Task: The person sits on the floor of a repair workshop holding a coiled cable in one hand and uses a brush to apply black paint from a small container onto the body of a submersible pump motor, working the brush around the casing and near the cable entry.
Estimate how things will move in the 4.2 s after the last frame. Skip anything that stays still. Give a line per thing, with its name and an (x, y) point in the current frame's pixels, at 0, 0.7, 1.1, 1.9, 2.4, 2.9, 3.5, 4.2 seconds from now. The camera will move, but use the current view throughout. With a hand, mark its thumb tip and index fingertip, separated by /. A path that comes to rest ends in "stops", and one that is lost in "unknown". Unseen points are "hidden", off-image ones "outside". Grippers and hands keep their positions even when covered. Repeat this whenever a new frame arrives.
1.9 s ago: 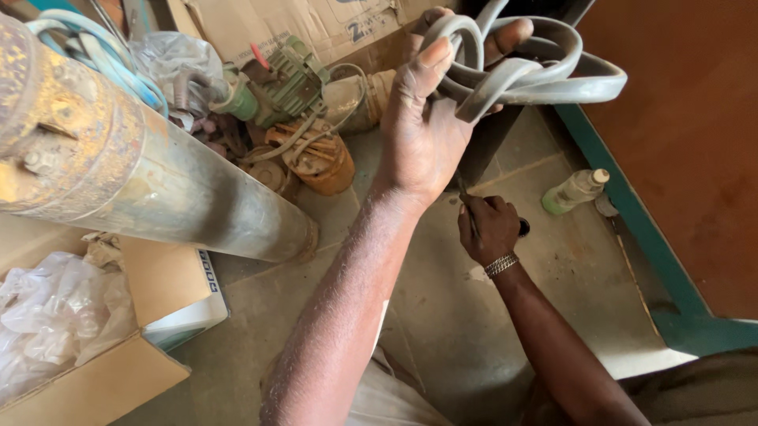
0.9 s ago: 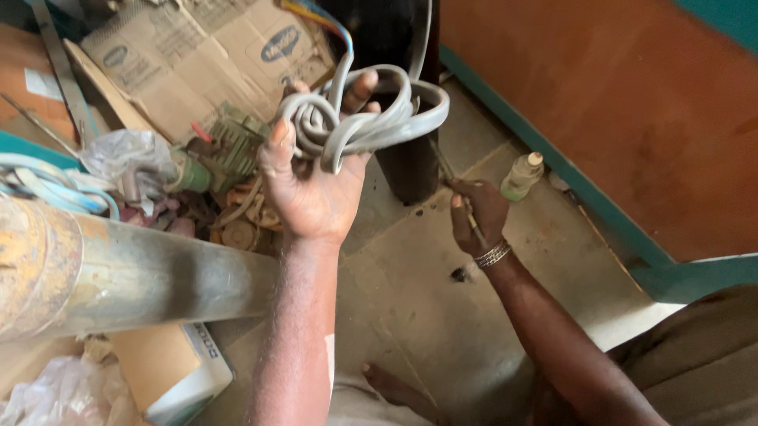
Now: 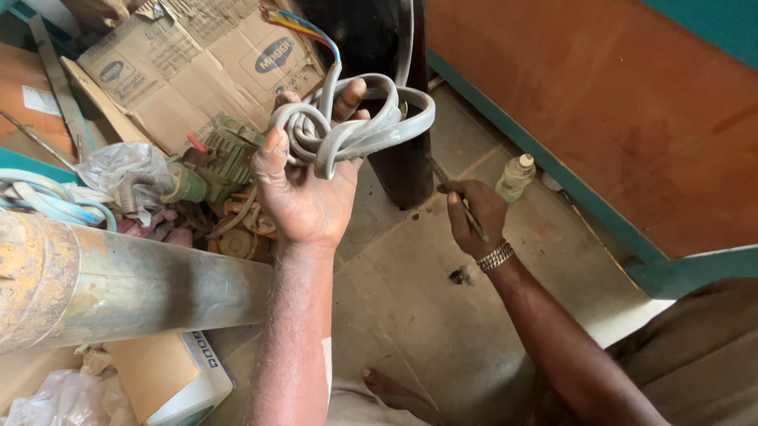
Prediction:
coiled grey cable: (349, 122) (346, 120) (347, 124) (366, 143) (311, 169) (345, 152) (361, 160) (345, 149)
thin paintbrush: (458, 199) (456, 203) (452, 206) (557, 106) (575, 97) (579, 96) (561, 69) (571, 55)
black submersible pump motor: (377, 71) (377, 71) (377, 71) (377, 71) (377, 71) (377, 71) (377, 71) outside
left hand: (274, 137)/(300, 103) (270, 134)/(298, 98) (270, 134)/(298, 101) (310, 158)/(320, 122) (251, 198)/(282, 165) (337, 188)/(307, 157) (366, 184)/(355, 176) outside
right hand: (452, 190)/(447, 186) (438, 188)/(438, 186) (446, 198)/(445, 191) (556, 102)/(544, 94) (574, 96)/(563, 90) (580, 95)/(565, 91) (568, 62)/(552, 57) (565, 56)/(559, 48)

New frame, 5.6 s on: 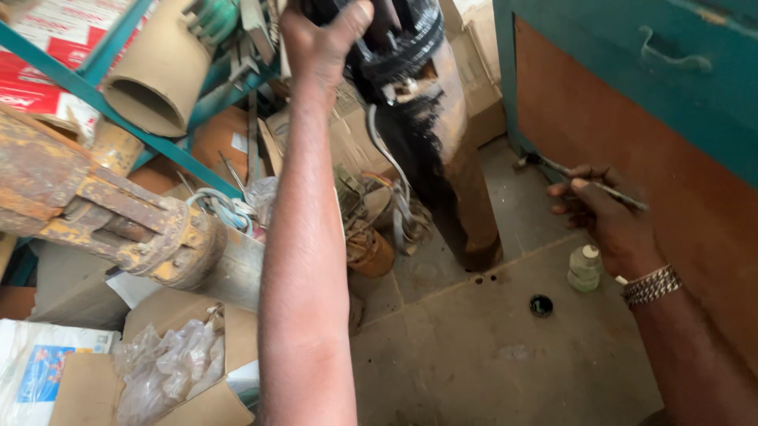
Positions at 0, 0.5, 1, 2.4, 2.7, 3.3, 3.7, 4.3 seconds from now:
coiled grey cable: (405, 215) (405, 215) (405, 215) (405, 191) (405, 192) (415, 221) stops
thin paintbrush: (585, 181) (593, 185) (586, 203) (552, 313) (572, 326) (553, 331) (569, 334) (540, 313)
black submersible pump motor: (426, 124) (418, 132) (409, 141) stops
right hand: (580, 183)/(574, 178) (586, 187)/(581, 182) (591, 202)/(580, 198) (550, 303)/(557, 305) (575, 314)/(575, 317) (546, 319)/(551, 316) (569, 319)/(568, 320) (539, 301)/(539, 301)

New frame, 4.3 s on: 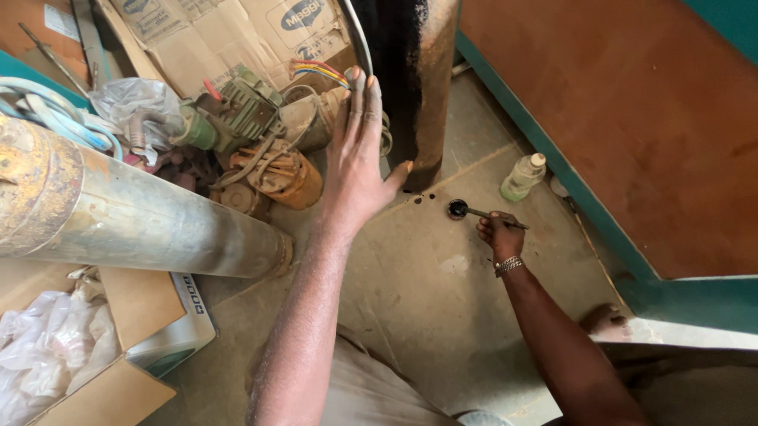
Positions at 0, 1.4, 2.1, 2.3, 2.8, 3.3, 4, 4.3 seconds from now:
coiled grey cable: (377, 124) (369, 128) stops
thin paintbrush: (490, 217) (541, 19) (468, 57) outside outside outside outside outside
left hand: (408, 164)/(370, 77) (377, 156)/(358, 76) (380, 152)/(357, 74) (378, 153)/(356, 75) (377, 157)/(353, 77) (382, 157)/(356, 75) stops
right hand: (491, 205)/(490, 206) (526, 30)/(537, 14) (486, 50)/(494, 23) outside outside outside outside outside

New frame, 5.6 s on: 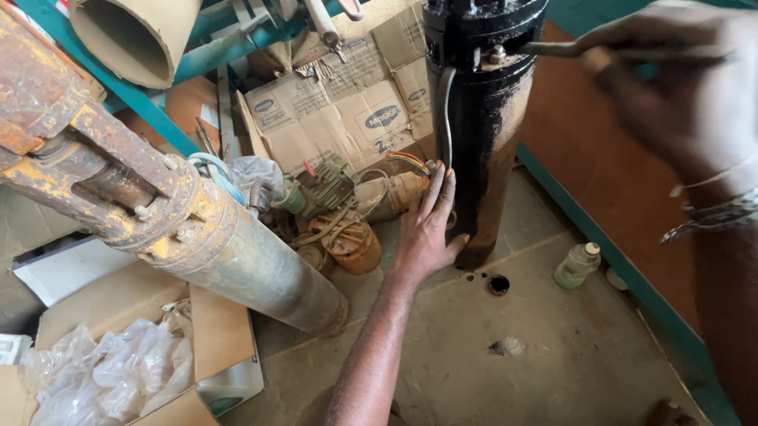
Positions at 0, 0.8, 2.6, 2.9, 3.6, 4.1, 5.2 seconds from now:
coiled grey cable: (445, 201) (446, 198) (442, 184) (443, 186) (445, 181) (452, 201) (440, 177)
thin paintbrush: (616, 52) (568, 30) (567, 20) (560, 14) (588, 20) (585, 31) (594, 72)
right hand: (574, 67)/(575, 57) (532, 36)/(548, 32) (577, 15)/(585, 23) outside/(603, 6) (614, 4)/(601, 13) (613, 13)/(600, 23) (552, 62)/(557, 66)

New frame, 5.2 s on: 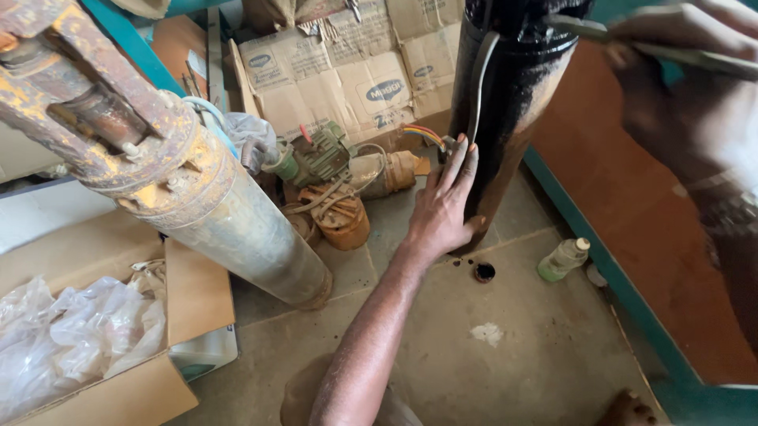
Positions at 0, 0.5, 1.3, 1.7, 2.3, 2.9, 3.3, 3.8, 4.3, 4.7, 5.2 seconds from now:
coiled grey cable: (452, 154) (453, 157) (457, 153) (458, 155) (454, 157) (452, 155) (453, 154) (452, 155) (462, 186) stops
thin paintbrush: (657, 50) (637, 29) (611, 5) (642, 14) (670, 67) (571, 106) (562, 95) (618, 55) (594, 95) (666, 87) (663, 60)
left hand: (481, 222)/(470, 143) (480, 224)/(469, 146) (483, 222)/(474, 143) (484, 222)/(477, 142) (481, 226)/(470, 145) (481, 226)/(470, 146) (480, 224)/(470, 145) (480, 226)/(468, 145) (475, 223)/(469, 148) (471, 218)/(467, 150) (466, 216)/(461, 151)

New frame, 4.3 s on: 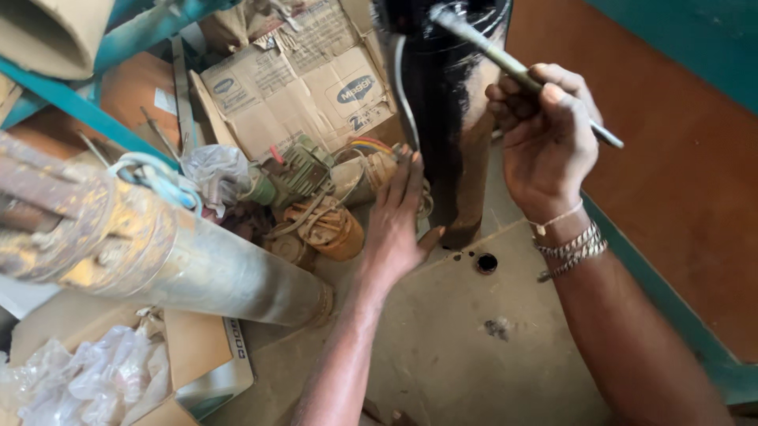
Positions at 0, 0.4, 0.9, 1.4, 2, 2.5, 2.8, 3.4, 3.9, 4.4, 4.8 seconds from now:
coiled grey cable: (417, 195) (426, 189) (422, 186) (424, 187) (424, 188) (415, 183) (417, 191) (425, 197) (419, 185) (407, 156) (420, 186)
thin paintbrush: (527, 78) (598, 61) (584, 31) (588, 71) (577, 94) (542, 19) (612, 56) (530, 255) (511, 270) (528, 267) (544, 268)
small black paint container: (486, 263) (486, 263) (486, 263) (486, 263) (486, 263) (486, 263) (486, 263) (486, 263) (486, 263) (505, 268) (523, 275)
right hand: (565, 81)/(547, 66) (585, 57)/(560, 46) (557, 34)/(537, 26) (555, 63)/(533, 63) (564, 75)/(553, 76) outside/(526, 15) (572, 44)/(564, 60) (529, 254)/(529, 252) (502, 267)/(504, 262) (525, 264)/(527, 261) (542, 261)/(545, 259)

